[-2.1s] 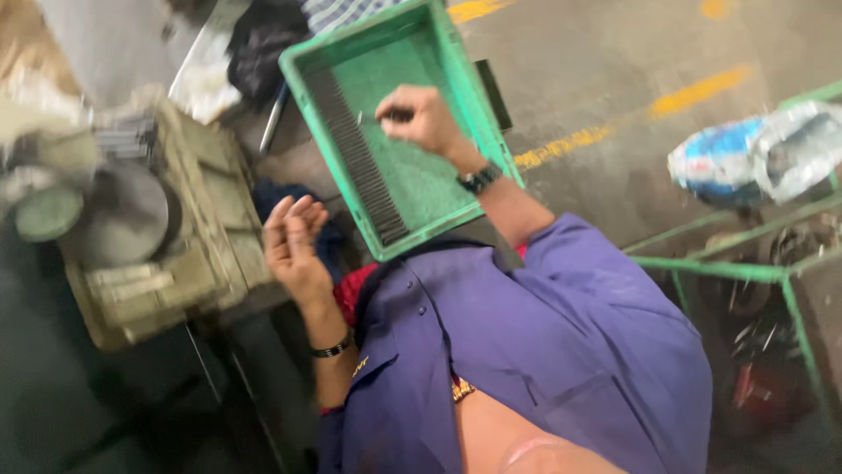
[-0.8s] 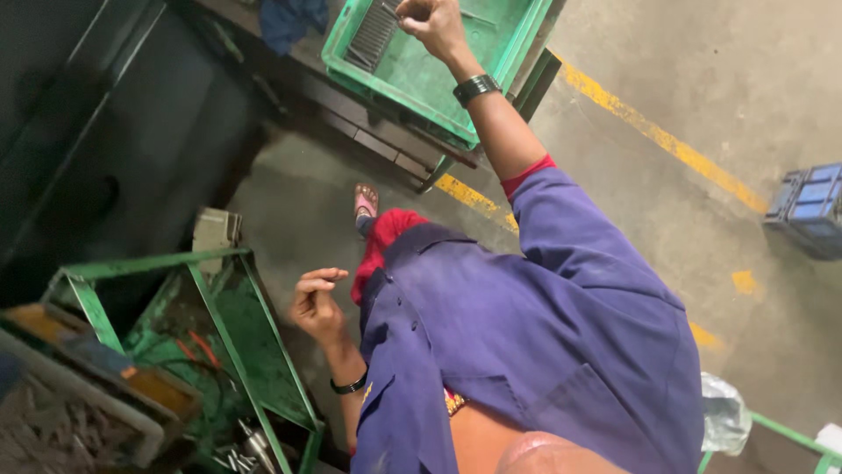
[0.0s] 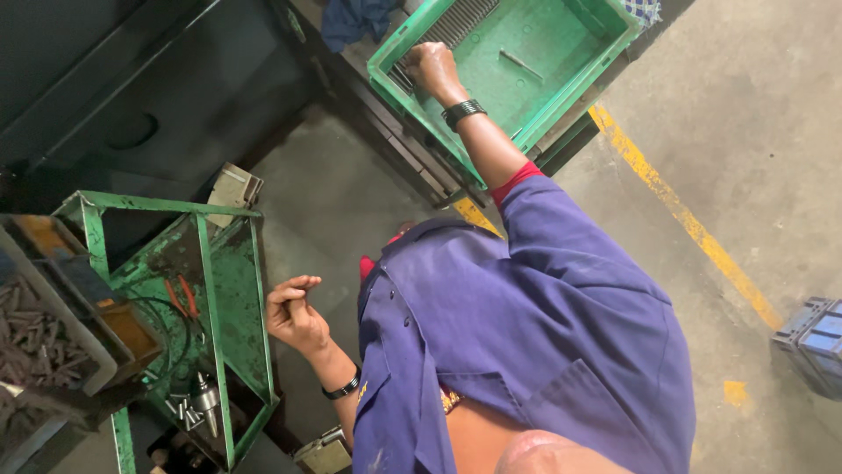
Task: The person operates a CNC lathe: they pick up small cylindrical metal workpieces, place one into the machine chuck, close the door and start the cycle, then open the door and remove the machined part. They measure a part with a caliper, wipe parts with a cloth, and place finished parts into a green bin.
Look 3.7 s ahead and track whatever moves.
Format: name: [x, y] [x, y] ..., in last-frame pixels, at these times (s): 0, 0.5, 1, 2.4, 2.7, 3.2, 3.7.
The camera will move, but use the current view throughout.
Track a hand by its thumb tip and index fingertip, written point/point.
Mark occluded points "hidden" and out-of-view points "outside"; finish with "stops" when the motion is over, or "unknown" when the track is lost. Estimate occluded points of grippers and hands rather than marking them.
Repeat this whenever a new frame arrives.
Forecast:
left hand: [297, 290]/[298, 293] [295, 291]/[297, 293] [301, 273]/[304, 277] outside outside outside outside
right hand: [397, 64]/[399, 52] [405, 78]/[394, 67] [401, 81]/[388, 63] [295, 443]/[290, 451] outside outside outside

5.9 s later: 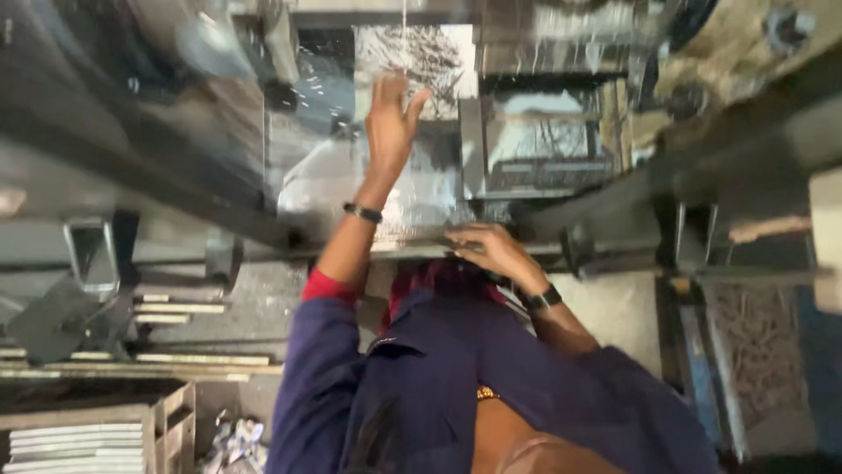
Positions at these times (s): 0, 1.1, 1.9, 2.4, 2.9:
small shiny metal sleeve: [409, 97] [162, 202] [196, 226] [171, 243] [168, 248]
grey sliding lathe door with paper sheets: [92, 204] [193, 184] [80, 205] [81, 214] [79, 220]
left hand: [415, 94]/[404, 91] [186, 204]/[162, 184] [203, 222]/[178, 217] [189, 238]/[176, 236] [187, 244]/[176, 242]
right hand: [460, 255]/[450, 236] [785, 303]/[791, 298] [404, 234]/[393, 215] unknown

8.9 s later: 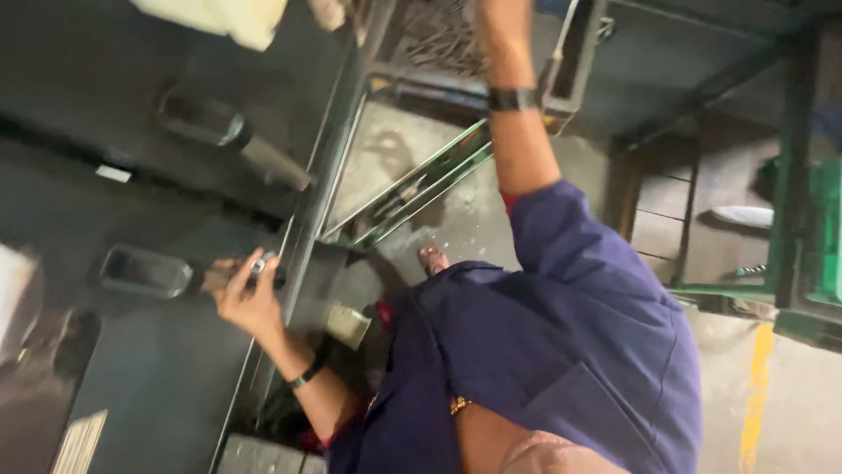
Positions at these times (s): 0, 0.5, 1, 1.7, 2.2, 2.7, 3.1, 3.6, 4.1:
small shiny metal sleeve: [262, 263] [227, 284] [311, 318] [401, 349] [402, 346] [467, 273] [589, 165] hidden hidden
grey sliding lathe door with paper sheets: [125, 316] [157, 271] [184, 308] [184, 308] [184, 308] hidden hidden hidden hidden
air blow gun: [553, 72] [534, 100] [483, 74] [486, 330] [511, 229] [495, 96] [415, 99] [415, 99] hidden
left hand: [279, 260]/[256, 253] [228, 277]/[219, 281] [307, 324]/[294, 315] [399, 344]/[389, 339] [384, 333]/[381, 320] [462, 264]/[463, 254] [597, 154]/[593, 150] unknown

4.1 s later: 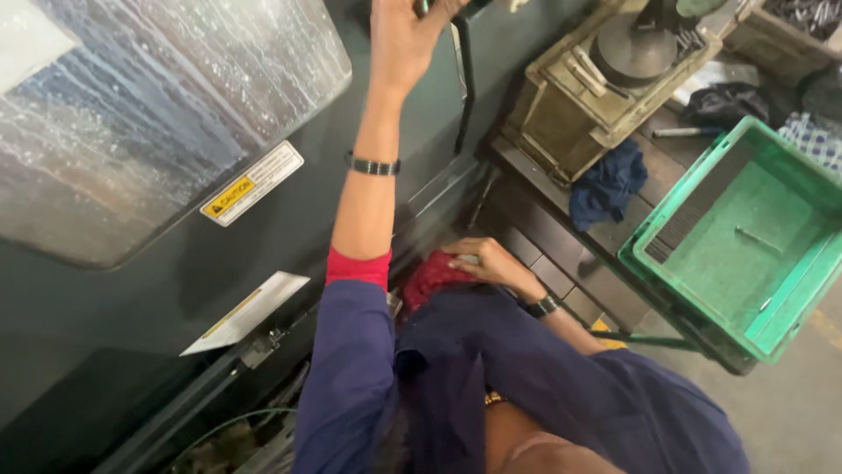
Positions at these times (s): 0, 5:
grey sliding lathe door with window: [224, 132] [226, 186]
left hand: outside [299, 107]/[281, 101]

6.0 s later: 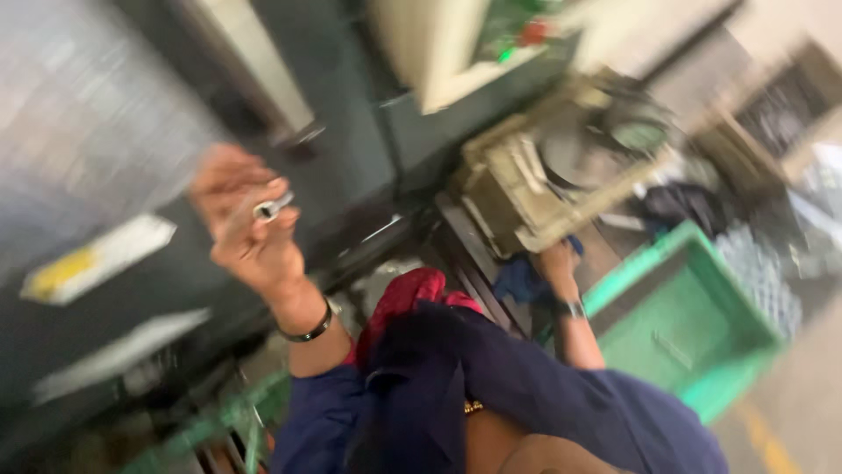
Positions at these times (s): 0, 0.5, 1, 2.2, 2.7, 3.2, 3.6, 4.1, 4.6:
small shiny metal sleeve: [270, 209] [351, 460] outside outside outside outside outside outside outside
left hand: [300, 216]/[285, 191] [369, 459]/[339, 457] outside outside outside outside outside outside outside
right hand: [527, 247]/[542, 231] [399, 327]/[392, 323] outside outside outside outside outside outside outside

